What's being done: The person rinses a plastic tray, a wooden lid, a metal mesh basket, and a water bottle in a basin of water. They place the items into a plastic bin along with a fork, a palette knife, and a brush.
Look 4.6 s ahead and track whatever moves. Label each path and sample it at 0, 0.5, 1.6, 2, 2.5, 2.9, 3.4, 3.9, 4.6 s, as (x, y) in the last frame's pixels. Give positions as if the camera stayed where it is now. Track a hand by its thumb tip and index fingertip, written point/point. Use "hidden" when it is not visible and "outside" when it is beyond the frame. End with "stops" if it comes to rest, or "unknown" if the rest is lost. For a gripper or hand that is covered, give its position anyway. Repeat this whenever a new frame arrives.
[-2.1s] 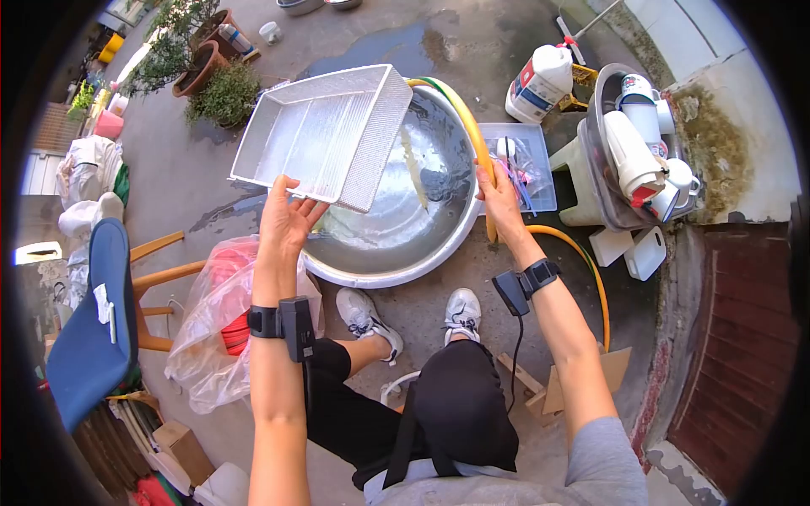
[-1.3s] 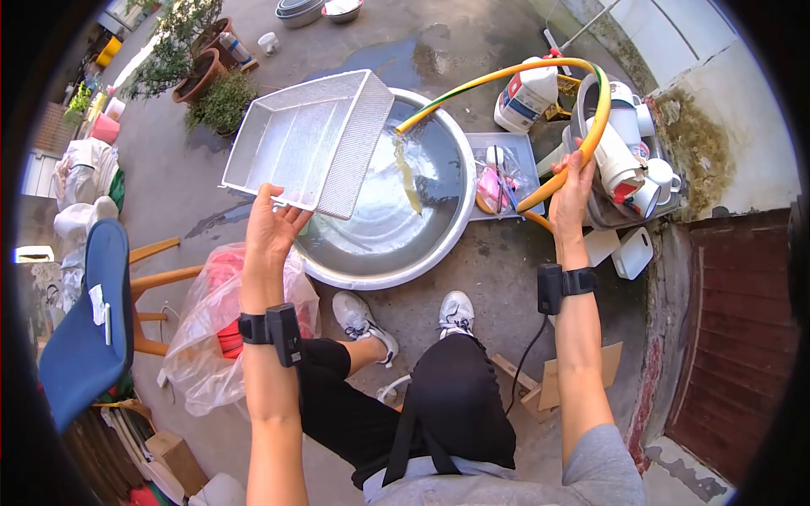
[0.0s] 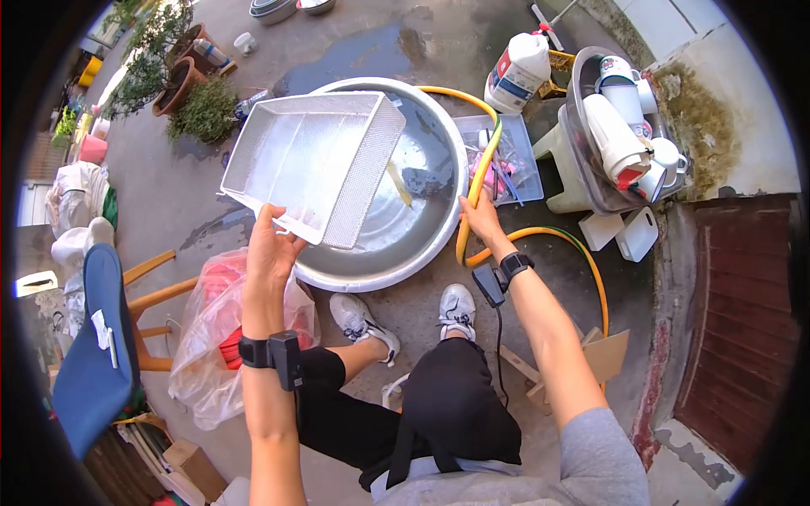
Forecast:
white metal mesh basket: (313, 167) (387, 187) (421, 201) (428, 206) (433, 204) stops
bunch of utensils with palette knife, black fork and blue straws: (506, 180) (506, 180) (506, 180) (498, 168) (520, 192) (436, 227) stops
bunch of silver cutlery: hidden hidden hidden (491, 154) (491, 154) (491, 154) (491, 154) (490, 144) (512, 161)
left hand: (281, 206)/(289, 201) (354, 232)/(364, 219) (387, 233)/(376, 208) (398, 235)/(386, 218) (403, 233)/(388, 214) (408, 235)/(393, 215) stops
right hand: (458, 199)/(471, 188) (472, 197)/(468, 193) (482, 187)/(500, 153) (493, 181)/(505, 163) (511, 183)/(513, 166) (474, 205)/(473, 180) (505, 161)/(500, 149) (488, 161)/(494, 156) (515, 192)/(518, 194)

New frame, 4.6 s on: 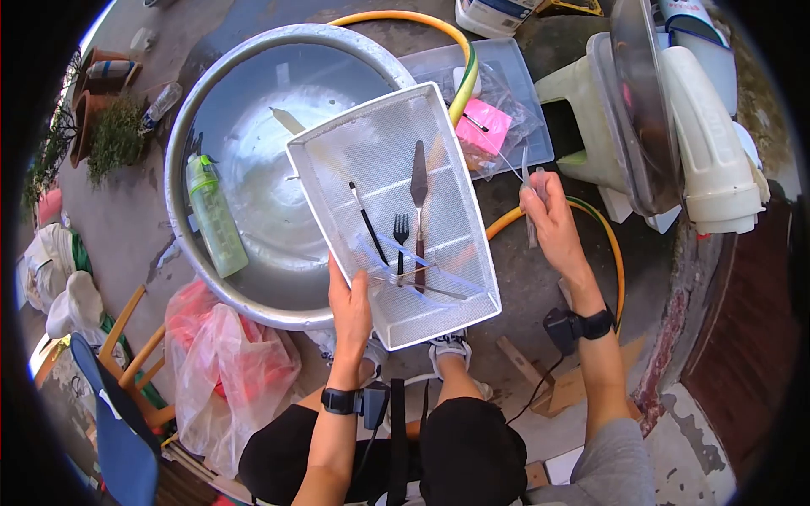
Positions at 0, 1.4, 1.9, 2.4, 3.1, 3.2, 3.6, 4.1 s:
bunch of silver cutlery: (526, 187) (404, 252) stops
thin black brush: (473, 121) (492, 129) (489, 130) (395, 248) (451, 204) (459, 198) stops
clear plastic bag with pink pad: (482, 128) (482, 128) (482, 128) (482, 128) (485, 126) (487, 122) (508, 146) (536, 166)
right hand: (522, 194)/(527, 191) (519, 140)/(523, 148) (506, 159)/(510, 171) (494, 255)/(493, 238) (505, 137)/(508, 142) (510, 129)/(512, 133) (529, 150)/(532, 152) (572, 183)/(573, 175)

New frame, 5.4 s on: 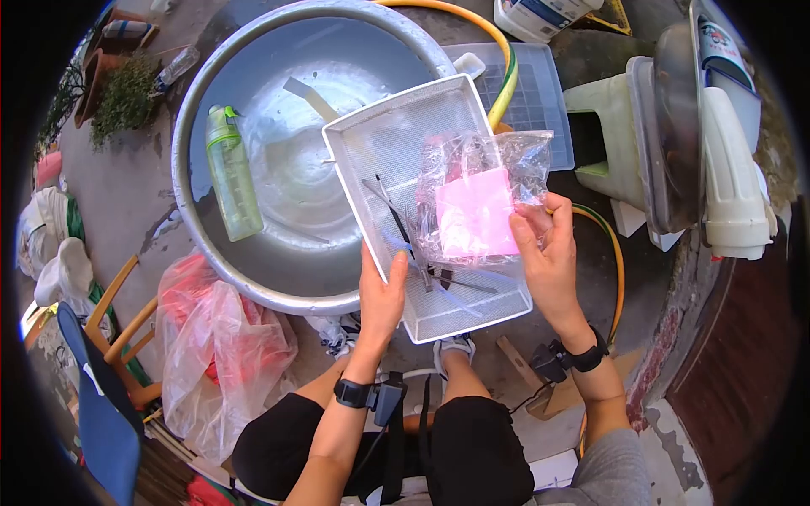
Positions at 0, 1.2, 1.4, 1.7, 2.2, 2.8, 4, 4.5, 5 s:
white metal mesh basket: (427, 206) (425, 205) (419, 208) (418, 206) (415, 205) (415, 204) (368, 242) (292, 305) (225, 395)
bunch of utensils with palette knife, black fork and blue straws: (424, 266) (426, 270) (427, 275) (426, 275) (428, 277) (428, 277) (406, 306) (342, 359) (269, 412)
bunch of silver cutlery: (411, 247) (403, 245) (399, 250) (398, 249) (399, 251) (399, 253) (367, 289) (294, 351) (211, 402)
clear plastic bag with pink pad: (477, 210) (466, 215) (454, 215) (453, 214) (456, 214) (457, 212) (419, 201) (286, 268) (200, 416)
round wooden lid: (502, 129) (502, 129) (502, 129) (516, 144) (489, 114) (518, 132) outside (295, 481) outside
small white square container: (468, 66) (468, 66) (468, 66) (468, 66) (470, 68) (516, 123) (408, 310) (318, 307) (188, 370)
left hand: (401, 255)/(377, 232) (384, 246)/(371, 225) (380, 248)/(365, 226) (379, 250)/(362, 225) (381, 249)/(363, 226) (382, 250)/(362, 226) (349, 304)/(341, 266) (268, 361)/(259, 317) (176, 385)/(192, 362)
right hand: (516, 217)/(531, 203) (556, 155)/(562, 148) (514, 153)/(527, 127) (496, 153)/(511, 133) (470, 105)/(472, 89) (514, 137)/(521, 134) (427, 318)/(442, 300) (450, 395)/(521, 244) (349, 478)/(346, 369)

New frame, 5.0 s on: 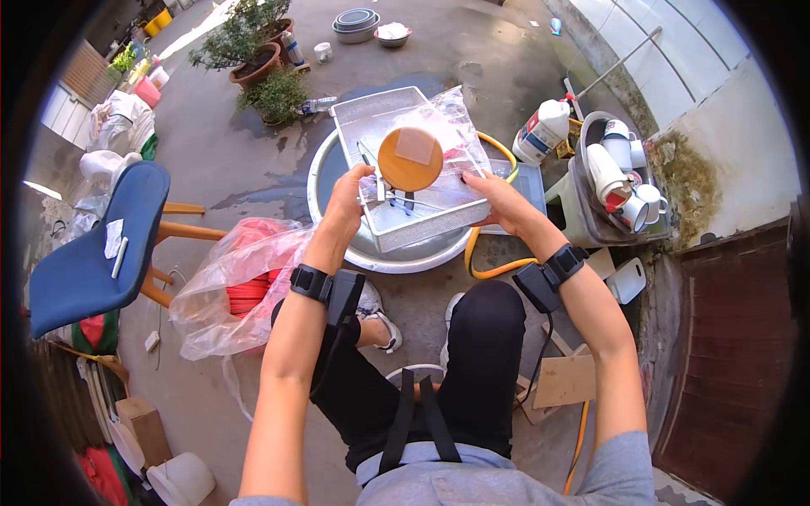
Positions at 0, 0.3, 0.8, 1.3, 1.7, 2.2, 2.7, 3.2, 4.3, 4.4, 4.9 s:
white metal mesh basket: (409, 168) (413, 142) (372, 143) (328, 159) (342, 174) (334, 161) (340, 165) (343, 166) (498, 142) (524, 155) (543, 232)
bunch of utensils with palette knife, black fork and blue straws: (405, 200) (398, 176) (350, 183) (314, 199) (332, 215) (326, 201) (346, 217) hidden hidden hidden hidden
bunch of silver cutlery: (378, 183) (369, 152) (320, 160) (285, 182) (306, 199) (302, 186) hidden hidden hidden hidden hidden
clear plastic bag with pink pad: (437, 139) (448, 114) (414, 112) (369, 124) (375, 144) (370, 133) (366, 133) (372, 136) (503, 115) (535, 131) (547, 216)
round wooden lid: (410, 159) (408, 128) (357, 137) (315, 158) (328, 174) (326, 162) (330, 183) (350, 208) (484, 165) (514, 179) (534, 247)
small white square container: (415, 147) (414, 113) (365, 117) (321, 140) (333, 158) (330, 151) (327, 169) hidden (490, 147) (520, 164) (538, 236)
left hand: (368, 167)/(378, 170) (353, 129)/(372, 131) (288, 140)/(321, 132) (251, 221)/(266, 218) (272, 309)/(241, 297) (254, 204)/(245, 197) (320, 181)/(305, 172) (391, 175)/(378, 130) (371, 140)/(368, 140) (388, 144)/(380, 144) (407, 159)/(403, 159)
right hand: (465, 173)/(459, 174) (469, 150)/(462, 152) (424, 178)/(418, 162) (377, 192)/(375, 173) (387, 201)/(382, 182) (382, 195)/(379, 175) (402, 198)/(395, 164) (408, 204)/(402, 166) (563, 183)/(549, 154) (583, 202)/(572, 174) (578, 273)/(573, 253)

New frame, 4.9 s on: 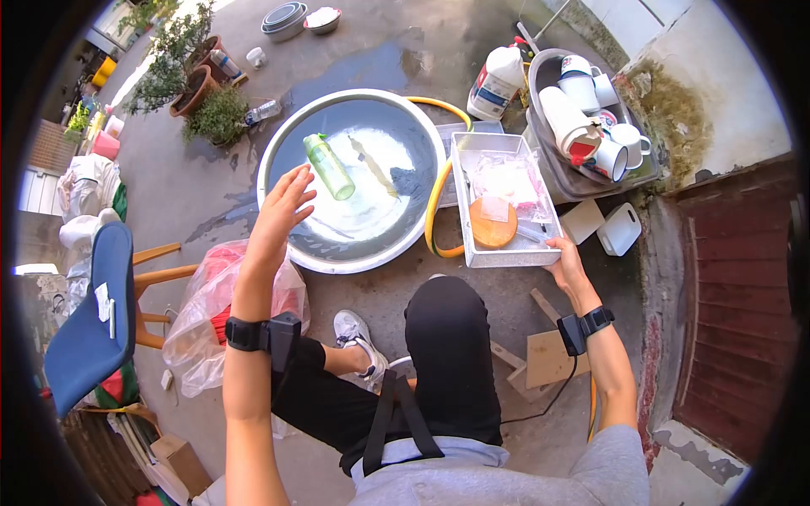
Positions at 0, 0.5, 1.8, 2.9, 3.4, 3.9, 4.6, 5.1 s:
white metal mesh basket: (504, 200) (501, 209) (485, 163) stops
clear plastic bag with pink pad: (506, 181) (500, 188) (481, 145) stops
round wooden lid: (492, 221) (486, 215) (472, 173) stops
small white square container: (495, 209) (487, 204) (462, 153) hidden hidden hidden hidden hidden
green water bottle: (329, 167) (329, 167) (329, 167) (337, 161) (360, 177) (367, 192) (354, 193) (356, 195)
left hand: (301, 173)/(309, 168) (311, 164)/(318, 163) (319, 173)/(324, 169) (304, 191)/(308, 199) (322, 190)/(319, 193) (342, 175)/(342, 174) (353, 179)/(330, 158) (322, 172)/(322, 164)
right hand: (549, 243)/(543, 218) (530, 242)/(528, 224) (398, 187)/(392, 176) (343, 183)/(367, 155) (382, 184)/(374, 192) (378, 219)/(388, 200) (362, 225)/(369, 194) (379, 217)/(384, 187)

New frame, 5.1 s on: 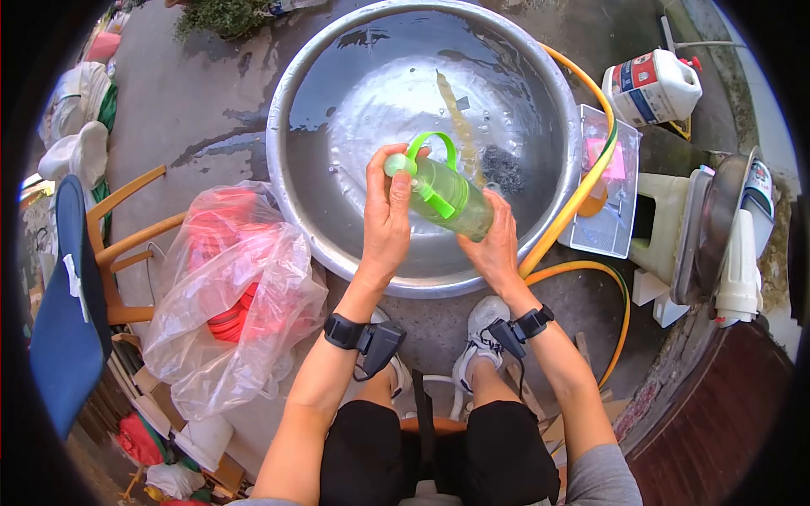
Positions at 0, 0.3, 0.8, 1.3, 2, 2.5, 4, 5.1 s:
green water bottle: (442, 196) (437, 204) (433, 206) (430, 192) outside hidden outside hidden
left hand: (405, 171)/(405, 146) (365, 163)/(391, 160) (374, 169)/(392, 170) (407, 176)/(409, 178) (301, 230)/(326, 201) unknown
right hand: (463, 232)/(487, 193) (468, 237)/(487, 191) (458, 236)/(470, 194) (440, 236)/(467, 194) (499, 272)/(493, 244) outside outside/(453, 368) (453, 356)/(405, 331)

